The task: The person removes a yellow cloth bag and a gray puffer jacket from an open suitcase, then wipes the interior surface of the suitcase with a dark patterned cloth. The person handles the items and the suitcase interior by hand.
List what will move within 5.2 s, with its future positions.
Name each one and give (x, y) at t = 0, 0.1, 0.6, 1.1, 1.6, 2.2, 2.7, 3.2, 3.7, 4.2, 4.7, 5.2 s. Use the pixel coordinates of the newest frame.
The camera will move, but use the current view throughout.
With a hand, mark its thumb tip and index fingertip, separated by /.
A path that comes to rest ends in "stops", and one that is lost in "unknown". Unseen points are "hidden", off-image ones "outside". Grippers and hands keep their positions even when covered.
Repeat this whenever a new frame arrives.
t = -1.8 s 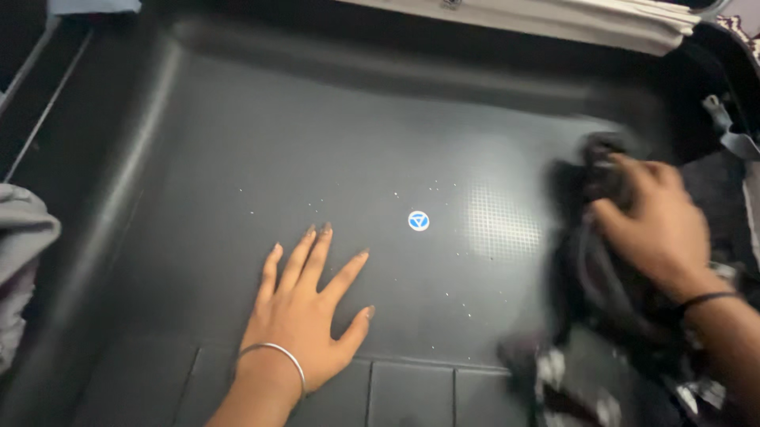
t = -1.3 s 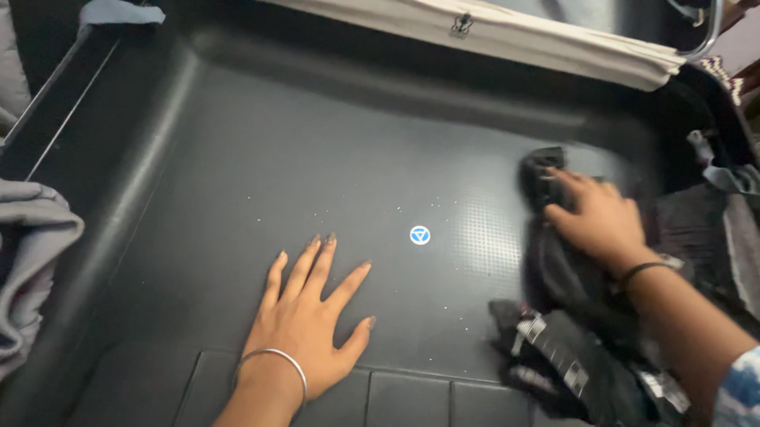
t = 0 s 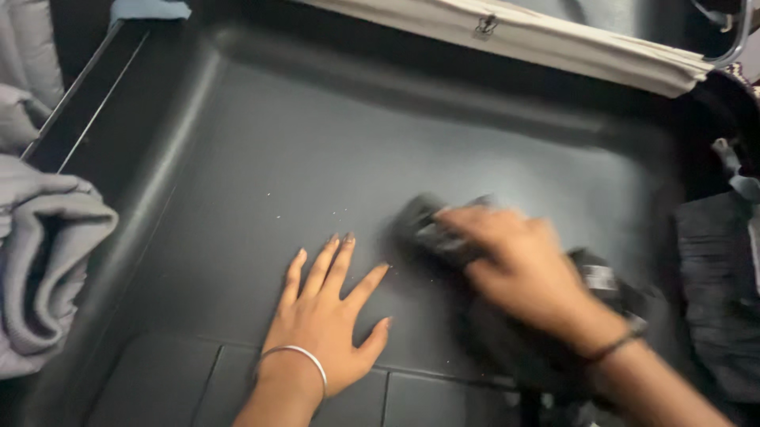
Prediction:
dark patterned cloth: (522, 320) (571, 316) (560, 364) (569, 360) (596, 379) (558, 392) (560, 406) (558, 390) (527, 405) (513, 411) (500, 417) (301, 414)
left hand: (385, 321)/(384, 257) (384, 321)/(385, 258) (385, 321)/(387, 256) (383, 320)/(386, 258) (386, 321)/(387, 258) (388, 328)/(390, 264) (388, 329)/(389, 265) (390, 328)/(391, 264) (390, 327)/(389, 264) (392, 328)/(391, 263) (390, 326)/(386, 263) (280, 262)/(295, 237)
right hand: (478, 264)/(443, 212) (545, 243)/(539, 180) (501, 286)/(487, 228) (534, 273)/(533, 233) (555, 298)/(528, 250) (493, 335)/(464, 298) (491, 383)/(451, 343) outside (481, 345)/(444, 303) (469, 364)/(428, 315) (456, 366)/(427, 318) (296, 327)/(307, 267)

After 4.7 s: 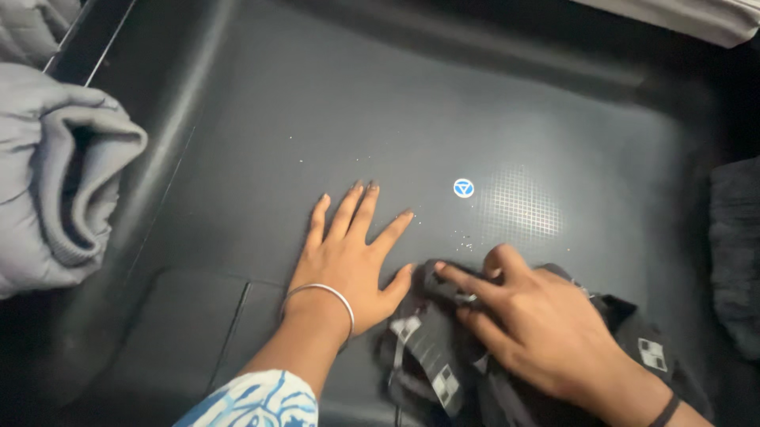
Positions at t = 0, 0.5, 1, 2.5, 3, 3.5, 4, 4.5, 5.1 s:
dark patterned cloth: (511, 362) (320, 340) (332, 308) (337, 298) (370, 272) (334, 291) (382, 269) (374, 284) (374, 296)
left hand: (407, 270)/(408, 209) (303, 195)/(318, 173) (287, 192)/(303, 169) (289, 169)/(292, 126) (326, 153)/(310, 56) (322, 147)/(304, 49) (315, 135)/(302, 53) (308, 142)/(307, 73) (315, 141)/(317, 78)
right hand: (471, 312)/(445, 266) (319, 257)/(330, 202) (345, 235)/(340, 189) (333, 187)/(353, 145) (241, 173)/(270, 126) (334, 174)/(377, 131) (264, 145)/(297, 111) (404, 196)/(421, 150) (378, 233)/(365, 162)

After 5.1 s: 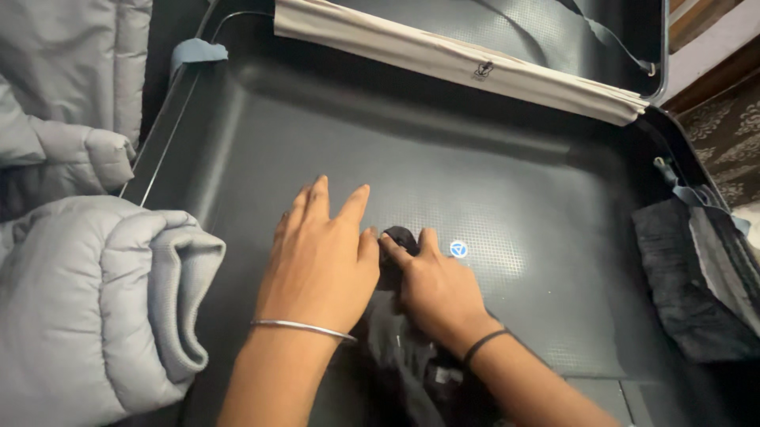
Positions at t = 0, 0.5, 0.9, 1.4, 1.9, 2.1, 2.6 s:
dark patterned cloth: (410, 350) (548, 349) (540, 348) (550, 324) (598, 319) (593, 319) (570, 303)
left hand: (369, 229)/(359, 180) (387, 264)/(377, 200) (399, 294)/(390, 235) (403, 295)/(394, 241) (400, 291)/(390, 238) stops
right hand: (404, 293)/(383, 234) (576, 273)/(571, 233) (544, 284)/(567, 254) (539, 304)/(537, 256) (584, 264)/(576, 226) (545, 268)/(558, 218) (564, 253)/(546, 208)

